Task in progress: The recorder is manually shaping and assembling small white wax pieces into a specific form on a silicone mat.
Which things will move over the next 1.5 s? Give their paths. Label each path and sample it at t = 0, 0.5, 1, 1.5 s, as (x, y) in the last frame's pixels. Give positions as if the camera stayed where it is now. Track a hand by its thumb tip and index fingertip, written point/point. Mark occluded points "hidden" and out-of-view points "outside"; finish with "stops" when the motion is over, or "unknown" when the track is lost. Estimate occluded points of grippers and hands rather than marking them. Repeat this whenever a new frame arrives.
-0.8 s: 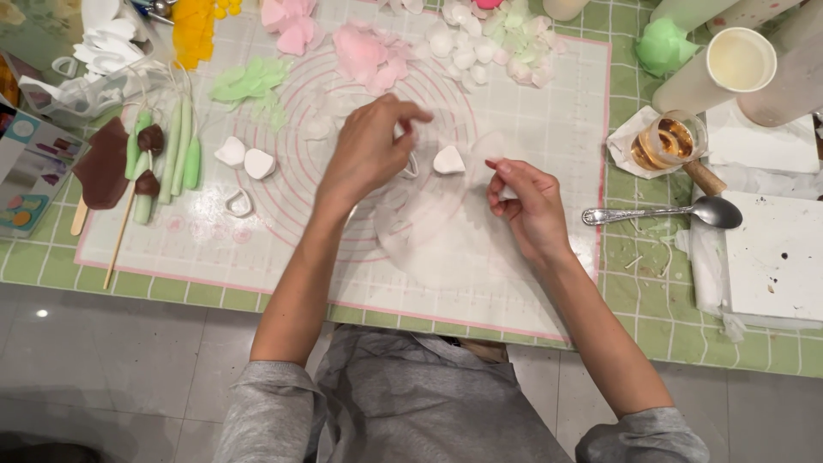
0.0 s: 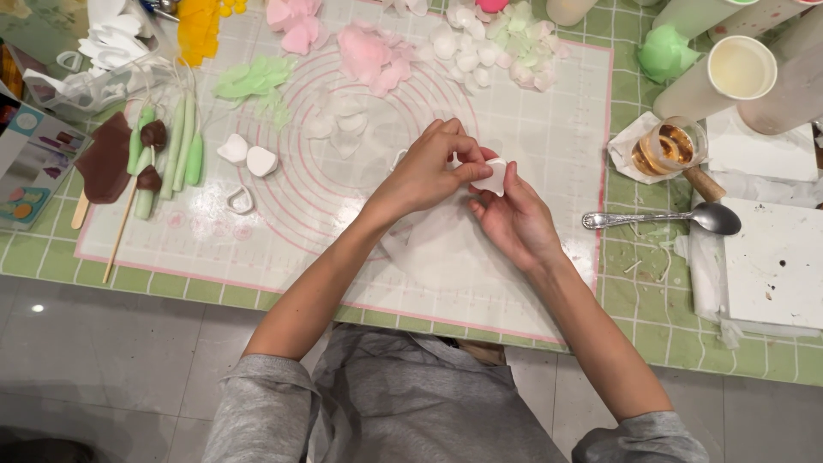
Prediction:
white petal mold half: (491, 176) (484, 178) (505, 166) (507, 162)
pinkish-white petal mold half: (451, 164) (451, 164) (451, 164) (475, 142)
left hand: (489, 172)/(478, 177) (481, 176)/(470, 171) (463, 144)/(455, 130) (472, 162)/(489, 124)
right hand: (515, 163)/(481, 160) (502, 171)/(474, 156) (530, 158)/(498, 146) (534, 157)/(502, 146)

